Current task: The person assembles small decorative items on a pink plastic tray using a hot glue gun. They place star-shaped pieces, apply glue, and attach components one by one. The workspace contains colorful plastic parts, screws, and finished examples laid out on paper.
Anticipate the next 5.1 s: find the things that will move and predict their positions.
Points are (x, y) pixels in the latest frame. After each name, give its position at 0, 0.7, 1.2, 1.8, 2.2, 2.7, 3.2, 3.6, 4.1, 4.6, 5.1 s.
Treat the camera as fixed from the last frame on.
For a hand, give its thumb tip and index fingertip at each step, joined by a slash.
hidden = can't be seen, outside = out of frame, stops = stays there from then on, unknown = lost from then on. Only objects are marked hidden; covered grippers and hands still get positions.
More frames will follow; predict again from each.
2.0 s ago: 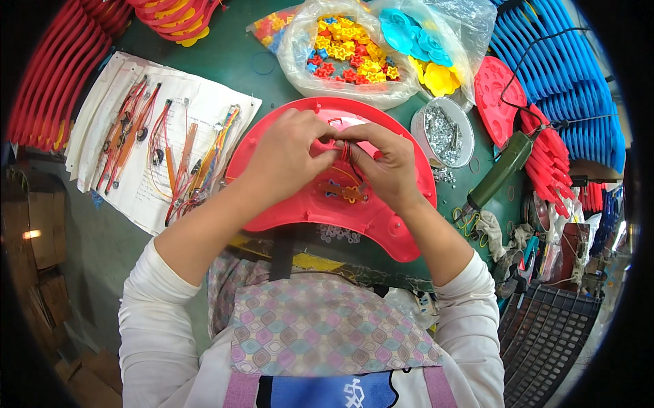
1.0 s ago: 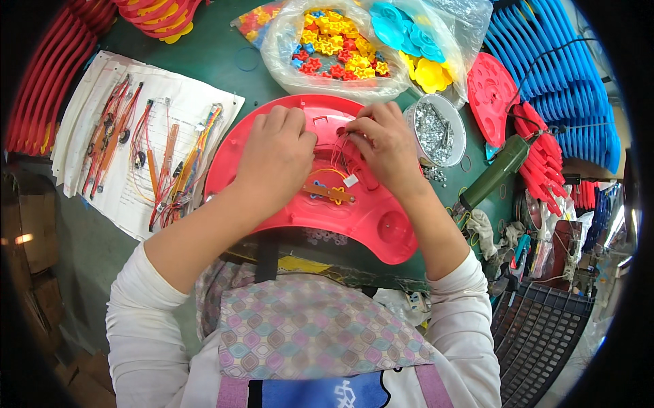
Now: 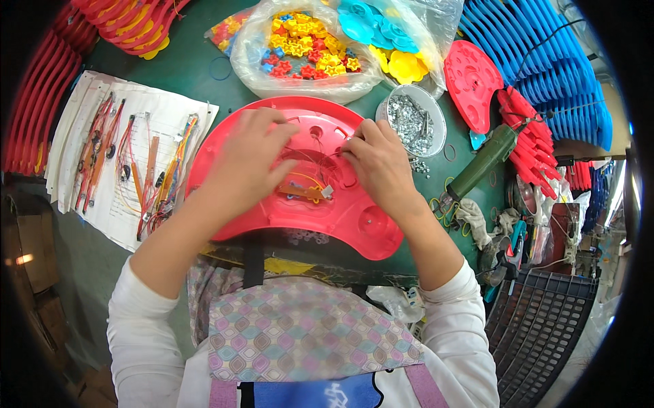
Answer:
pink crescent plastic tray: (301, 171) (285, 125) hidden hidden hidden hidden hidden hidden hidden hidden hidden
wire harness with brown circuit board: (305, 188) (295, 147) hidden hidden hidden hidden hidden hidden hidden hidden hidden
yellow plastic flower: (407, 66) (407, 66) (392, 80) (369, 102) (350, 120) (225, 213) (231, 227) (237, 240) stops
turquoise plastic flower: hidden hidden (365, 29) (364, 30) (361, 91) (376, 222) stops
pink crescent plastic tray: (472, 84) (472, 84) (472, 84) (472, 84) (472, 84) (472, 84) (470, 79) (499, 70) (311, 113) (310, 181) (350, 162)
left hand: (285, 159)/(290, 128) (148, 132)/(154, 110) unknown
right hand: (345, 155)/(348, 150) (401, 110)/(396, 106) (381, 71)/(384, 43) (387, 48)/(375, 29) (380, 108)/(378, 95) (392, 213)/(396, 195) (451, 98)/(453, 96) (485, 89)/(497, 94) (279, 235)/(281, 223) (416, 147)/(409, 124) (417, 204)/(426, 182)

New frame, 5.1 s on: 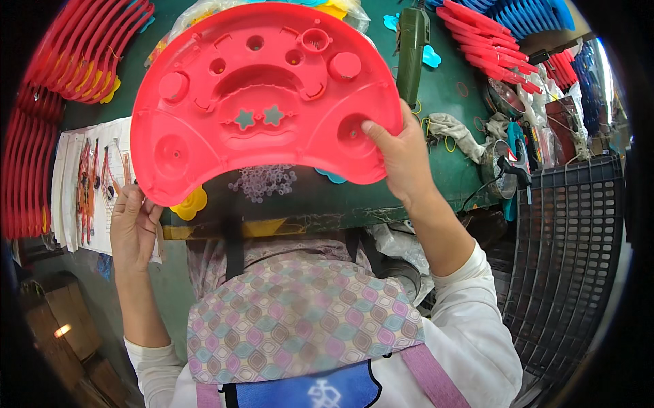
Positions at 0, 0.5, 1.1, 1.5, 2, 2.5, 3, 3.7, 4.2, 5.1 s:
pink crescent plastic tray: (264, 100) (268, 130) (252, 140) (243, 149) (240, 152) (238, 154) (243, 150) stops
left hand: (132, 191)/(135, 188) (164, 195)/(160, 200) (172, 198)/(166, 207) (170, 214)/(165, 221) (170, 219)/(166, 226) (170, 221)/(166, 225) (177, 210)/(168, 211) (251, 188)/(243, 183) (256, 191)/(248, 187) (250, 176)/(248, 168)
right hand: (363, 122)/(368, 100) (346, 150)/(355, 131) (357, 145)/(360, 125) (352, 146)/(355, 126) (347, 147)/(350, 126) (344, 148)/(347, 125) (350, 144)/(356, 108) (219, 48)/(222, 37) (210, 60)/(212, 52) (273, 171)/(266, 159)

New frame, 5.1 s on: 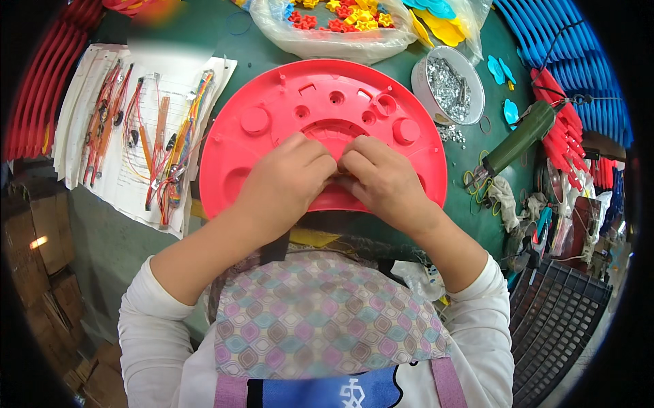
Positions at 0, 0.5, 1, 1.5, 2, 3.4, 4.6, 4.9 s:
green electric screwdriver: (519, 138) (519, 138) (519, 138) (519, 138) (519, 138) (519, 138) (522, 127) (565, 208)
left hand: (321, 178)/(323, 170) (312, 176)/(315, 167) (313, 163)/(313, 156) (310, 158)/(308, 150) (308, 188)/(308, 175) (289, 230)/(290, 223) (342, 226)/(349, 211) (364, 216)/(370, 193)
right hand: (344, 179)/(345, 167) (345, 187)/(347, 173) (367, 218)/(371, 201) (364, 216)/(369, 200) (328, 216)/(327, 208) (354, 162)/(353, 154) (511, 134)/(507, 131) (564, 215)/(564, 134)

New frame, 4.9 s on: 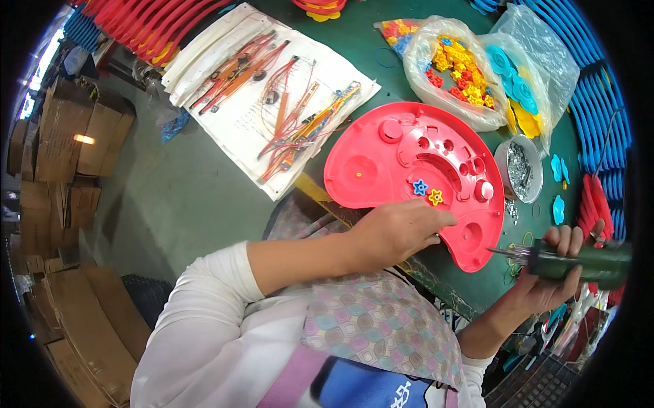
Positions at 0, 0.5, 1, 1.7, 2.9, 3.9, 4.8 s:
green electric screwdriver: (580, 263) (520, 256) (508, 246) (522, 235) (401, 76) (468, 141) (544, 254)
wire harness with brown circuit board: (296, 128) (296, 128) (296, 128) (296, 128) (352, 112) (321, 136) (434, 194)
left hand: (438, 240)/(452, 221) (397, 230)/(417, 202) (376, 232)/(399, 207) (275, 137)/(275, 131) (345, 117)/(342, 106) (338, 106)/(330, 109) (419, 193)/(424, 184)
right hand: (579, 276)/(591, 218) (539, 295)/(539, 193) (527, 295)/(526, 177) (540, 263)/(529, 175) (387, 105)/(379, 91) (459, 162)/(446, 124) (568, 307)/(571, 203)

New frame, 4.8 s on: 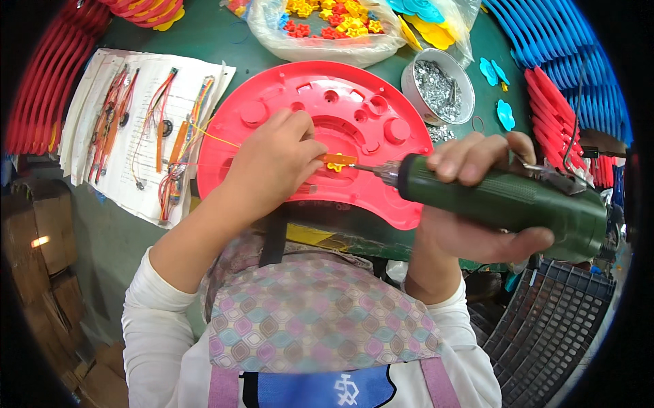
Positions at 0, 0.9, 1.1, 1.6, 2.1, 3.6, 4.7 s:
green electric screwdriver: (496, 199) (440, 166) (434, 168) (412, 214) (476, 223) (486, 168) (414, 124)
wire harness with brown circuit board: (335, 159) (325, 164) (327, 160) (338, 143) (338, 146) (345, 149) (309, 145)
left hand: (318, 164)/(320, 152) (316, 168)/(320, 157) (318, 163)/(321, 155) (322, 145)/(328, 130) (334, 204)/(340, 190) (343, 151)/(343, 141) (303, 147)/(299, 140)
right hand: (551, 259)/(519, 121) (452, 217)/(366, 103) (450, 220)/(363, 96) (434, 272)/(363, 148) (518, 294)/(483, 154) (511, 238)/(449, 100) (432, 182)/(339, 68)

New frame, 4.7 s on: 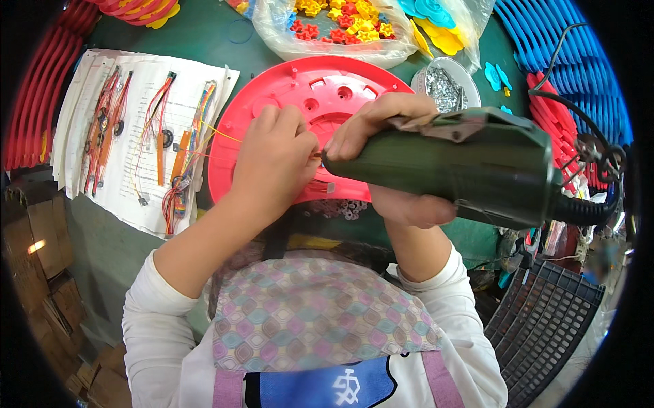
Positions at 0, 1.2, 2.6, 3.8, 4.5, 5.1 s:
pink crescent plastic tray: (322, 138) (322, 138) (340, 143) stops
green electric screwdriver: (439, 165) (446, 148) (524, 209) (515, 220) (514, 235) (501, 223)
wire harness with brown circuit board: (317, 155) (329, 160) (345, 159) (325, 158) stops
left hand: (309, 156)/(306, 150) (275, 185)/(262, 172) (382, 111)/(387, 100) (403, 185)/(404, 175) (401, 193)/(397, 188) (386, 183)/(391, 171)
right hand: (455, 233)/(359, 86) (491, 189)/(408, 81) (548, 247)/(540, 173) (535, 268)/(531, 180) (523, 293)/(523, 185) (509, 273)/(494, 183)

